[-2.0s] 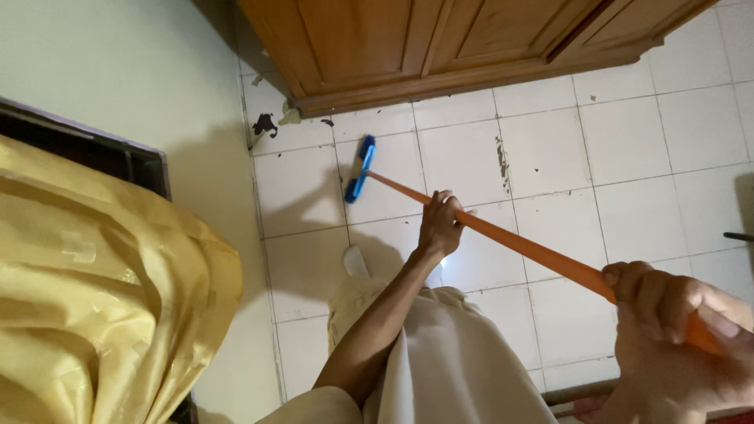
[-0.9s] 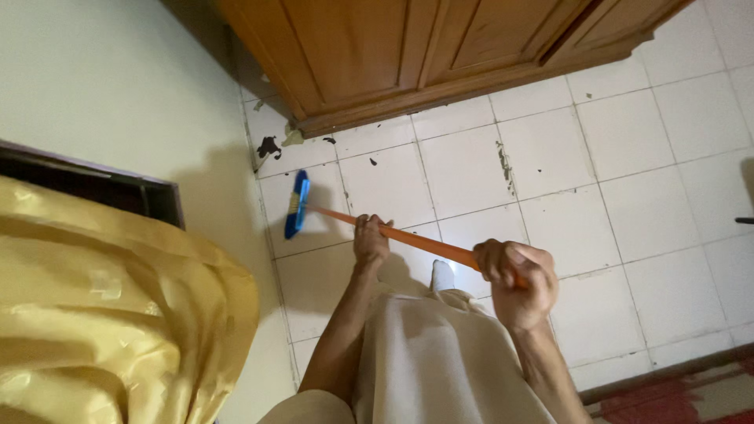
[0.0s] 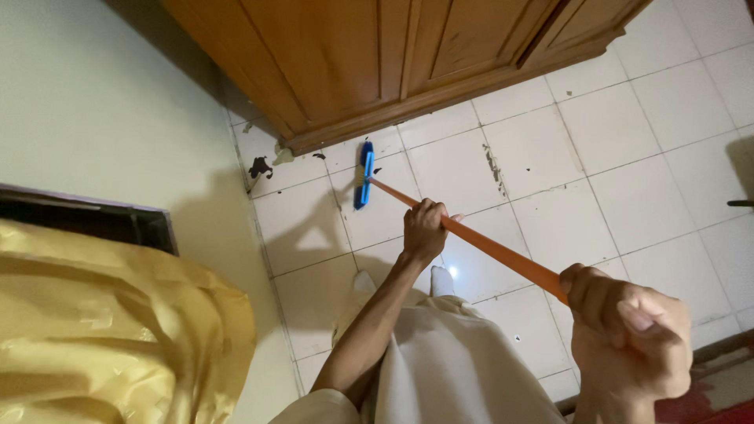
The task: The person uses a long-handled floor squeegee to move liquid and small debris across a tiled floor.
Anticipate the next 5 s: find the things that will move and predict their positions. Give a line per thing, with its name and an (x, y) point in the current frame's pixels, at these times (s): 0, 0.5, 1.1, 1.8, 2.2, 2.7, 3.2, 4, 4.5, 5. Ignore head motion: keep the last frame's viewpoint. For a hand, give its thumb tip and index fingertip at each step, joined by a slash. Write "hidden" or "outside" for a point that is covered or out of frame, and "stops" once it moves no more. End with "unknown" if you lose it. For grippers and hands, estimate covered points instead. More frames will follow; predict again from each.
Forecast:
blue broom with orange handle: (452, 226) (361, 240) (359, 261) (408, 253) (368, 236) (293, 211) (343, 178) (284, 155) (220, 131) (225, 153)
left hand: (462, 216)/(444, 224) (377, 231)/(365, 237) (377, 252)/(366, 253) (433, 252)/(423, 247) (399, 230)/(380, 238) (321, 205)/(307, 214) (369, 177)/(354, 193) (319, 156)/(309, 158) (268, 135)/(260, 139) (270, 160)/(263, 158)
right hand: (631, 322)/(631, 342) (492, 280)/(491, 302) (472, 276)/(465, 303) (528, 336)/(521, 381) (505, 292)/(503, 334) (377, 209)/(387, 235) (433, 166)/(437, 195) (378, 129)/(389, 166) (256, 130)/(271, 163) (215, 172)/(225, 194)

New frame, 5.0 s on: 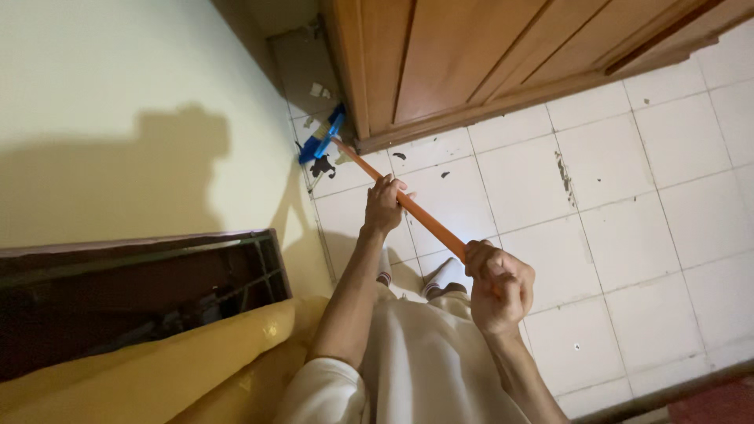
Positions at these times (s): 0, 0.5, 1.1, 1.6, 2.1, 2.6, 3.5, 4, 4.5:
blue broom with orange handle: (408, 203) (426, 238) (491, 319) (481, 329) (410, 269) (367, 209) (385, 201) (416, 255) (409, 287)
dark scrap of debris: (322, 167) (335, 187) (388, 262) (337, 193) stops
left hand: (414, 194)/(402, 190) (429, 221)/(416, 220) (483, 283)/(471, 284) (469, 285)/(456, 285) (406, 234)/(392, 221) (368, 191)/(358, 176) (393, 193)/(378, 179) (422, 239)/(409, 231) (415, 257)/(403, 257)
right hand: (504, 268)/(492, 285) (528, 331)/(532, 336) outside outside (509, 404)/(509, 406) (423, 299)/(421, 313) (452, 263)/(440, 291) (519, 334)/(509, 369) outside

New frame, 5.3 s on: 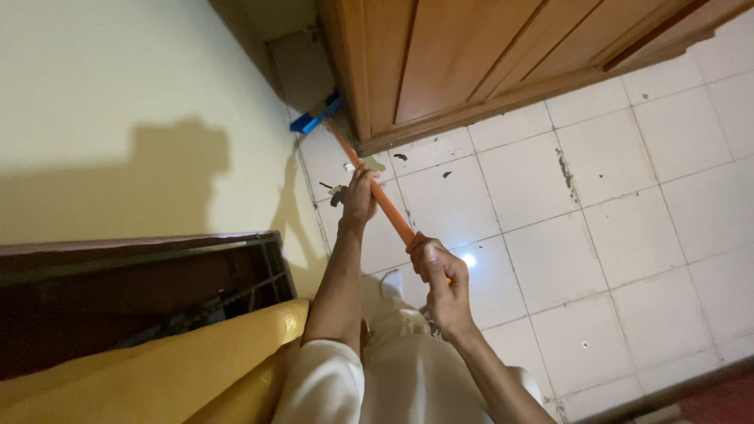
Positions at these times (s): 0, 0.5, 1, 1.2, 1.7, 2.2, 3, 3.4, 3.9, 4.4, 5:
blue broom with orange handle: (377, 192) (389, 218) (428, 272) (452, 301) (527, 385) (523, 398) (516, 382) (600, 346) (684, 353) (570, 363) (629, 374)
dark scrap of debris: (339, 196) (339, 196) (339, 196) (339, 196) (428, 317) (419, 315) (412, 293) (444, 279) (478, 271) stops
olive-beige scrap of debris: (372, 164) (372, 164) (372, 164) (372, 164) (440, 258) (431, 254) (431, 254) (486, 235) (463, 164) stops
left hand: (383, 185)/(376, 175) (396, 207)/(387, 200) (423, 247)/(415, 245) (442, 270)/(433, 269) (503, 339)/(494, 334) (504, 345)/(492, 350) (497, 331)/(485, 341) (581, 304)/(563, 311) (659, 316)/(636, 321) (548, 322)/(529, 331) (594, 328)/(576, 338)
right hand: (430, 248)/(426, 278) (457, 280)/(452, 315) (519, 344)/(519, 382) (561, 384)/(559, 420) outside outside outside outside outside outside outside

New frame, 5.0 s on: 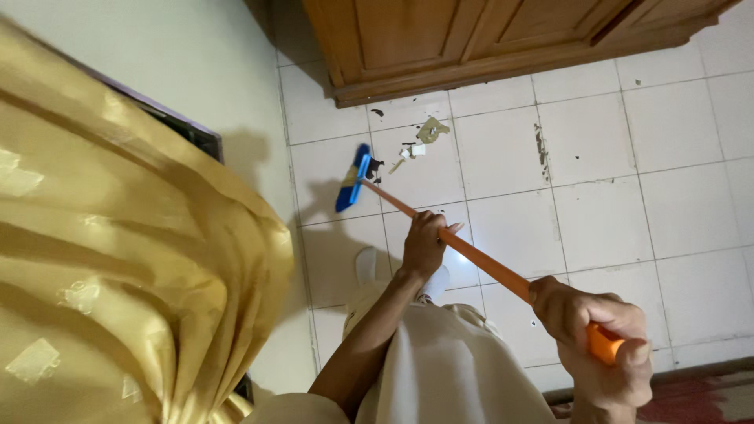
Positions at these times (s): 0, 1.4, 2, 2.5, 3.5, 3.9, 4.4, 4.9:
blue broom with orange handle: (450, 239) (464, 249) (532, 259) (625, 270) (461, 241) (500, 205) (520, 175) (401, 157)
left hand: (460, 226)/(443, 235) (461, 238)/(443, 238) (526, 244)/(509, 253) (625, 260)/(600, 257) (454, 225)/(441, 228) (500, 198)/(485, 207) (526, 180)/(505, 188) (412, 159)/(396, 172)
right hand: (646, 349)/(588, 352) (634, 308)/(617, 333) (738, 374)/(719, 391) outside (613, 300)/(607, 320) (668, 275)/(649, 300) outside/(743, 299) (551, 178)/(538, 210)

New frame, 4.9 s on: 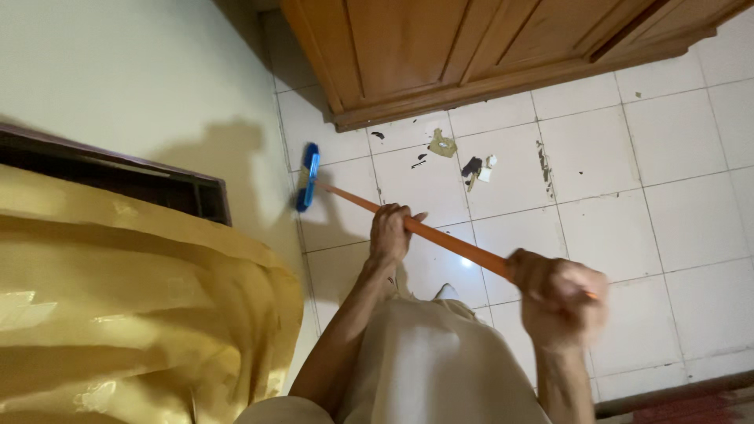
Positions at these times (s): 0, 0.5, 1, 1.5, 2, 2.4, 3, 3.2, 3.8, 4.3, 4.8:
blue broom with orange handle: (416, 226) (457, 222) (550, 225) (464, 214) (396, 200) (437, 202) (533, 202) (518, 207) (480, 200) (587, 216) (576, 233)
olive-beige scrap of debris: (442, 144) (442, 144) (442, 144) (442, 144) (442, 144) (442, 144) (442, 144) (442, 144) (442, 144) (495, 132) (473, 158)
left hand: (423, 214)/(408, 227) (467, 210)/(448, 222) (564, 222)/(530, 224) (475, 211)/(449, 219) (407, 196)/(391, 206) (446, 198)/(431, 206) (539, 204)/(514, 209) (525, 212)/(497, 218) (480, 200)/(458, 207) (576, 218)/(564, 215) (566, 230)/(546, 228)
right hand: (578, 281)/(564, 305) (591, 305)/(594, 329) (740, 374)/(719, 396) (690, 317)/(628, 330) (506, 254)/(503, 275) (574, 262)/(556, 285) outside/(727, 353) outside/(722, 353) (641, 269)/(619, 291) outside outside

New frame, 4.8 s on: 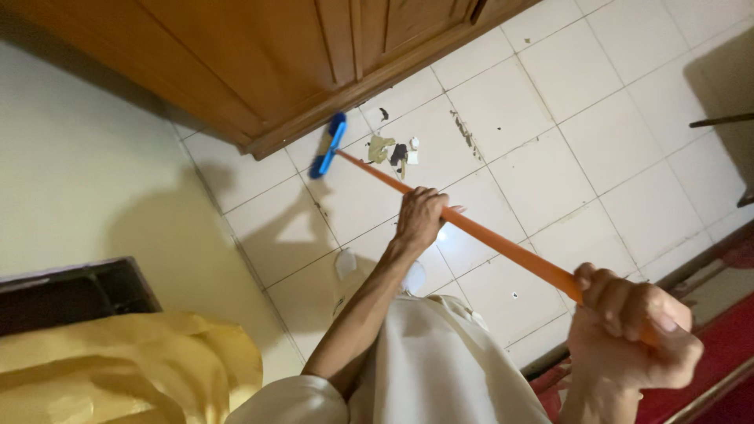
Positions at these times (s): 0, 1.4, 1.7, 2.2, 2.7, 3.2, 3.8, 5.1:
blue broom with orange handle: (452, 217) (490, 237) (452, 257) (494, 245) (516, 253) (417, 294) (439, 310) (568, 365)
dark scrap of debris: (398, 153) (398, 153) (398, 153) (398, 153) (422, 172) (403, 189) (403, 189) hidden
olive-beige scrap of debris: (379, 148) (379, 148) (379, 148) (379, 148) (452, 171) (420, 148) stops
left hand: (459, 208)/(442, 212) (492, 227)/(471, 230) (451, 241)/(433, 249) (489, 229)/(471, 236) (516, 241)/(494, 240) (428, 272)/(410, 278) (442, 282)/(431, 292) (543, 319)/(525, 328)
right hand: (664, 319)/(636, 344) (682, 359)/(658, 374) (621, 342)/(616, 356) (641, 370)/(641, 375) outside outside outside outside

